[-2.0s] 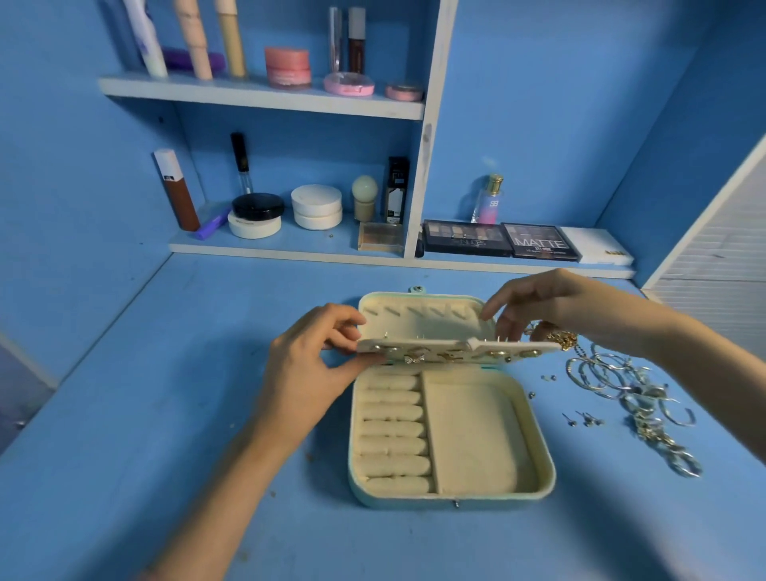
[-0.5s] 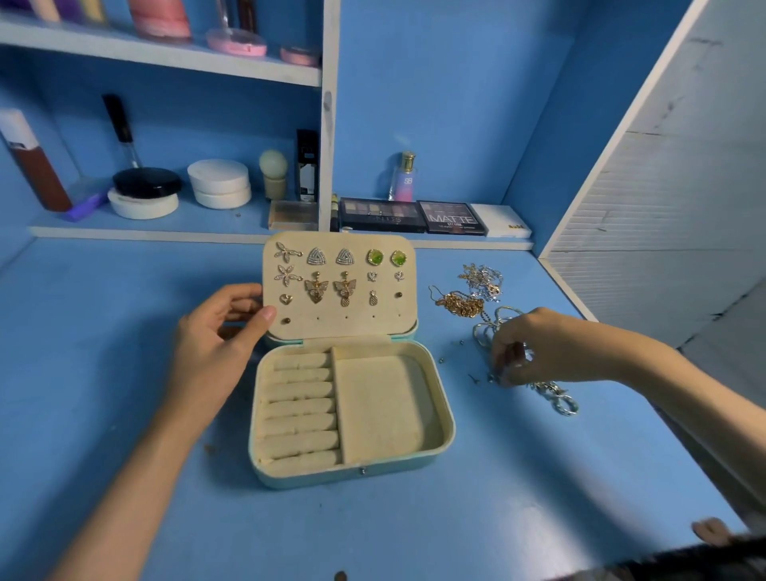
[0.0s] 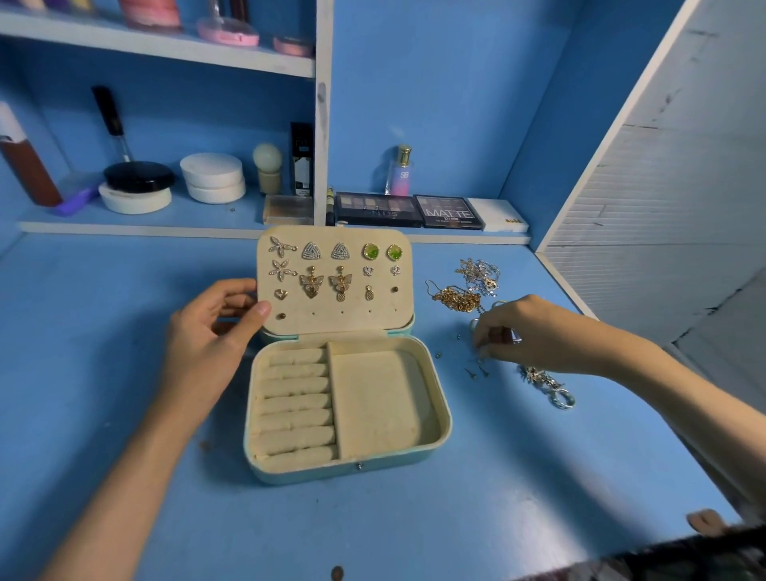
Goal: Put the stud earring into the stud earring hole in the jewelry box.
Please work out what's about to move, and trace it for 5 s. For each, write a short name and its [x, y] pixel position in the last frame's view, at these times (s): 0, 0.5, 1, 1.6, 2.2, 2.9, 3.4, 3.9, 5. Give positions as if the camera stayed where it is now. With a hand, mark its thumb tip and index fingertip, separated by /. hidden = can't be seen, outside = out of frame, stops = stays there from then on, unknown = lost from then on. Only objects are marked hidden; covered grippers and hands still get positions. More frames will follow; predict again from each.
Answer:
small stud earring: [470, 373] [475, 380] [417, 333] [317, 321] [312, 312] stops
left hand: [267, 304]/[268, 287] [269, 304]/[269, 286] [266, 305]/[266, 286] [271, 303]/[266, 286] [272, 302]/[268, 288] [274, 304]/[266, 286] [275, 305]/[267, 286] [268, 305]/[268, 288] [303, 320]/[271, 290]
right hand: [479, 354]/[476, 355] [468, 377]/[468, 373] [416, 330]/[418, 332] [317, 315]/[321, 317] [315, 302]/[315, 305] [451, 311]/[444, 310] [445, 349]/[425, 348] [443, 347]/[437, 350] [436, 333]/[433, 336]

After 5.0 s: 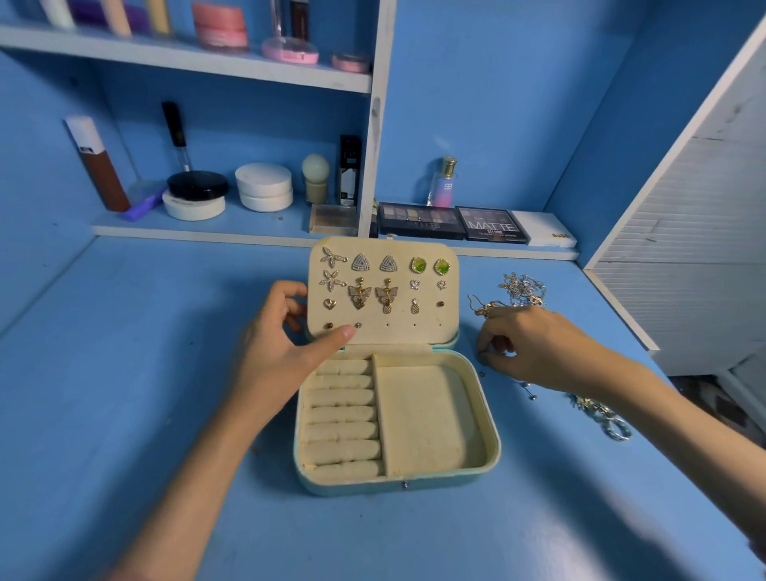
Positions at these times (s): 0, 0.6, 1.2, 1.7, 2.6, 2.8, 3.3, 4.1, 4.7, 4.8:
cream earring holder panel: [383, 291] [397, 308] [400, 365] [402, 364] [402, 366] [402, 365] [402, 354] [391, 300] [384, 292] [383, 292]
tiny earring back: [481, 356] [484, 316] [378, 320] [363, 336] [362, 340] [362, 342] hidden hidden hidden hidden
left hand: [352, 332]/[321, 300] [361, 334]/[317, 308] [338, 356]/[328, 327] [345, 357]/[329, 321] [347, 356]/[331, 313] [348, 355]/[330, 309] [345, 355]/[326, 305] [363, 331]/[322, 303] stops
right hand: [480, 350]/[477, 353] [490, 321]/[487, 323] [386, 320]/[378, 325] [367, 331]/[363, 336] [366, 336]/[360, 341] [364, 339]/[360, 344] [368, 332]/[358, 332] [503, 350]/[492, 352] [503, 368]/[493, 374] [506, 372]/[501, 380]

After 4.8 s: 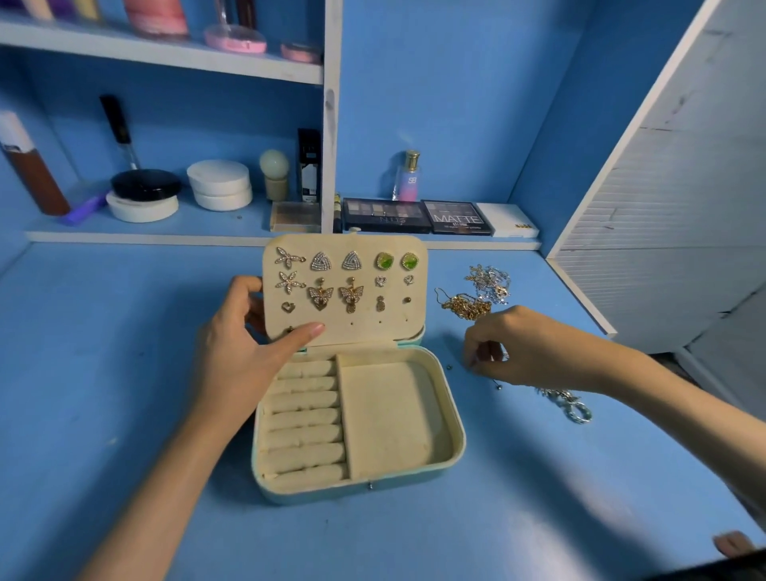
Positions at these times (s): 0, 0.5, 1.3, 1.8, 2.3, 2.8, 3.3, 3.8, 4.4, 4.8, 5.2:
small silver stud earring: [498, 386] [496, 389] [461, 358] [365, 331] [353, 327] stops
tiny earring back: hidden hidden hidden hidden hidden hidden [469, 347] [464, 348] [464, 349] [459, 342] [449, 297]
right hand: [472, 364]/[467, 372] [485, 384]/[495, 376] [461, 352]/[461, 359] [371, 330]/[367, 331] [357, 319]/[357, 321] [358, 307]/[358, 309] [466, 322]/[460, 324] [460, 338]/[459, 341] [464, 328]/[463, 330] [461, 321]/[457, 325] [453, 290]/[454, 299]

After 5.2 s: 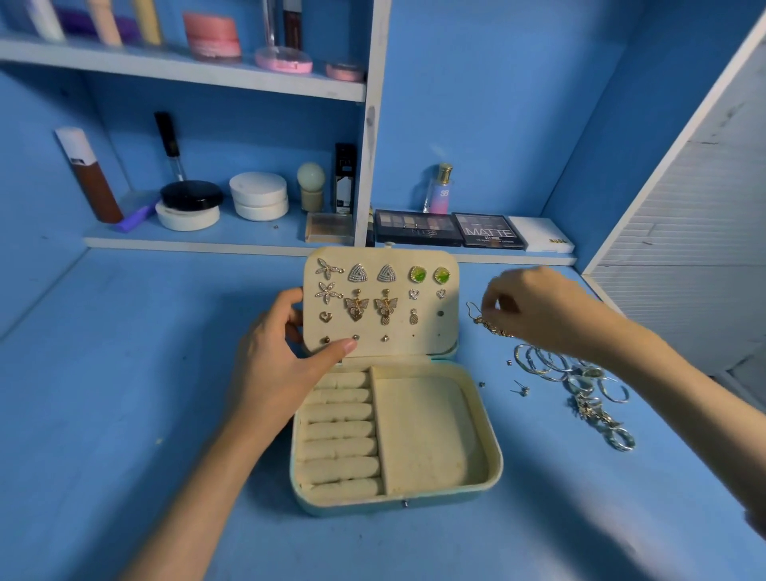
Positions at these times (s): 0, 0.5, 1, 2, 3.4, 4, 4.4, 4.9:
cream earring holder panel: [381, 303] [382, 301] [383, 306] [399, 361] [394, 377] stops
tiny earring back: [483, 313] [388, 246] [406, 268] [443, 291] [390, 351] [392, 350] [391, 352] hidden
left hand: [354, 344]/[324, 303] [334, 315]/[321, 294] [387, 372]/[407, 356] [397, 374]/[391, 333] [447, 424]/[409, 353] [447, 427]/[411, 356] [442, 420]/[407, 348] [418, 408]/[401, 345]
right hand: [488, 306]/[488, 315] [402, 245]/[394, 249] [406, 266]/[411, 268] [442, 286]/[440, 294] [386, 348]/[384, 354] [393, 346]/[389, 352] [392, 351]/[392, 358] [418, 329]/[406, 330]

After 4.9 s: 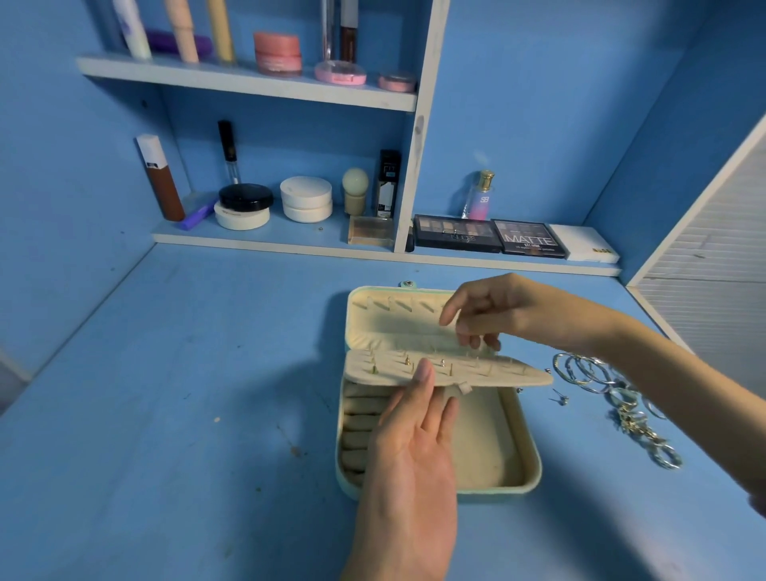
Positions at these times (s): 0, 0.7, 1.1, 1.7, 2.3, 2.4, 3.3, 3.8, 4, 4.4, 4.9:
cream earring holder panel: [443, 369] [439, 329] [429, 307] [425, 304] stops
small silver stud earring: [563, 400] [563, 400] [563, 400] [563, 400] hidden hidden [555, 380] [467, 348] [460, 347] [455, 336] [456, 339]
left hand: [469, 402]/[445, 345] [443, 362]/[435, 335] [369, 334]/[372, 302] [354, 311]/[364, 289] [352, 312]/[364, 288] [352, 312]/[363, 289] [353, 310]/[367, 291] [353, 310]/[361, 285] [353, 310]/[362, 284] stops
right hand: [458, 331]/[446, 331] [508, 351]/[501, 348] [501, 333]/[495, 331] [522, 365]/[515, 363] [521, 382]/[513, 383] [528, 378]/[517, 378] [553, 382]/[550, 383] [470, 348]/[467, 351] [463, 347]/[461, 348] [455, 331]/[458, 333] [511, 343]/[501, 342]

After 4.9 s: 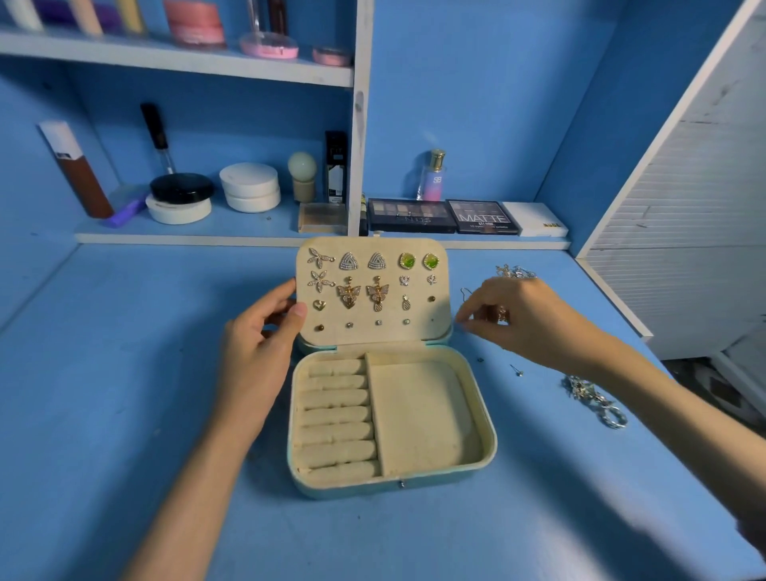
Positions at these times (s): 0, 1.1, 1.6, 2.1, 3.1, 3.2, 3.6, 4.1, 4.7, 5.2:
cream earring holder panel: [372, 291] [376, 289] [377, 291] [381, 296] [395, 355] stops
tiny earring back: [480, 358] [391, 236] [399, 246] [409, 263] [416, 321] [416, 322] [413, 326] [414, 327] [413, 332] [411, 334]
left hand: [302, 302]/[303, 269] [301, 309]/[304, 271] [426, 367]/[433, 343] [419, 352]/[422, 332] [450, 380]/[419, 327] [463, 391]/[419, 327] [469, 417]/[413, 336] [525, 451]/[455, 397] [448, 395]/[425, 332] [460, 395]/[426, 332]
right hand: [465, 322]/[456, 322] [400, 235]/[390, 238] [405, 247]/[396, 249] [405, 260]/[407, 262] [422, 321]/[416, 328] [423, 323]/[415, 331] [416, 328]/[413, 335] [418, 326]/[416, 334] [415, 329]/[411, 336] [414, 330]/[410, 338]

